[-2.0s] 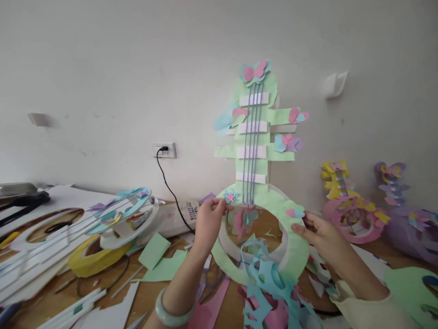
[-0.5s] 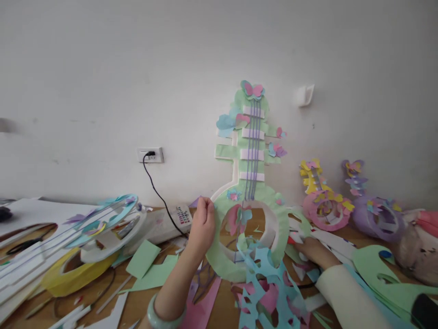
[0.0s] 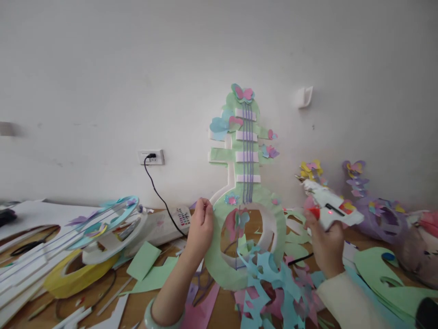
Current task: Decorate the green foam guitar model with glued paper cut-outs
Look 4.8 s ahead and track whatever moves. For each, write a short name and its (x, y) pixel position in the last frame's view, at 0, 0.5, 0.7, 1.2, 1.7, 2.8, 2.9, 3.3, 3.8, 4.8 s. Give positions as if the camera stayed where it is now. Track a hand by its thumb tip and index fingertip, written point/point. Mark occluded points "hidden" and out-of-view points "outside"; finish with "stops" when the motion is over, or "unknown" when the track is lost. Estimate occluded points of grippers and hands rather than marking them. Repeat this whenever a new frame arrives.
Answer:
white hot glue gun: (331, 205) (265, 235) (262, 235) (261, 232) (261, 232) (288, 219) (307, 208) (298, 227) (291, 221) hidden
left hand: (210, 206)/(211, 212) (215, 208)/(216, 215) (215, 208)/(216, 215) (216, 208)/(217, 215) (216, 208)/(218, 214) (215, 206)/(217, 213) (216, 204)/(218, 210) (218, 203)/(220, 212) (242, 222)/(245, 236) (223, 213)/(224, 220)
right hand: (309, 210)/(315, 218) (269, 237)/(272, 237) (268, 236)/(268, 234) (267, 233)/(266, 230) (262, 233)/(264, 227) (278, 221)/(281, 223) (288, 213)/(291, 221) (291, 228)/(296, 244) (261, 230)/(256, 231) (280, 209)/(281, 210)

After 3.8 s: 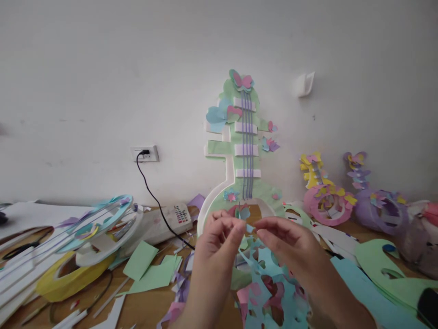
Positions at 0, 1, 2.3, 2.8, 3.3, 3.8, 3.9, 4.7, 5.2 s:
green foam guitar model: (246, 182) (246, 182) (240, 182) stops
left hand: (240, 221)/(243, 235) (220, 210)/(221, 218) (215, 203)/(215, 211) (213, 203)/(213, 211) (213, 204)/(212, 211) (214, 204)/(212, 212) (214, 203)/(212, 212) (212, 206)/(214, 206) (213, 206)/(214, 206)
right hand: (260, 228)/(255, 229) (280, 204)/(281, 205) (277, 208)/(281, 221) (277, 209)/(280, 220) (277, 208)/(280, 220) (277, 209)/(277, 218) (277, 209)/(278, 219) (277, 209)/(284, 222) (277, 209)/(282, 221)

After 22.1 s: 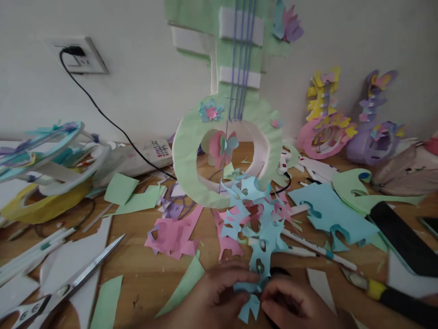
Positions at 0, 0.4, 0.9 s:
left hand: (245, 295)/(261, 281) (253, 306)/(273, 298) (254, 310)/(275, 299)

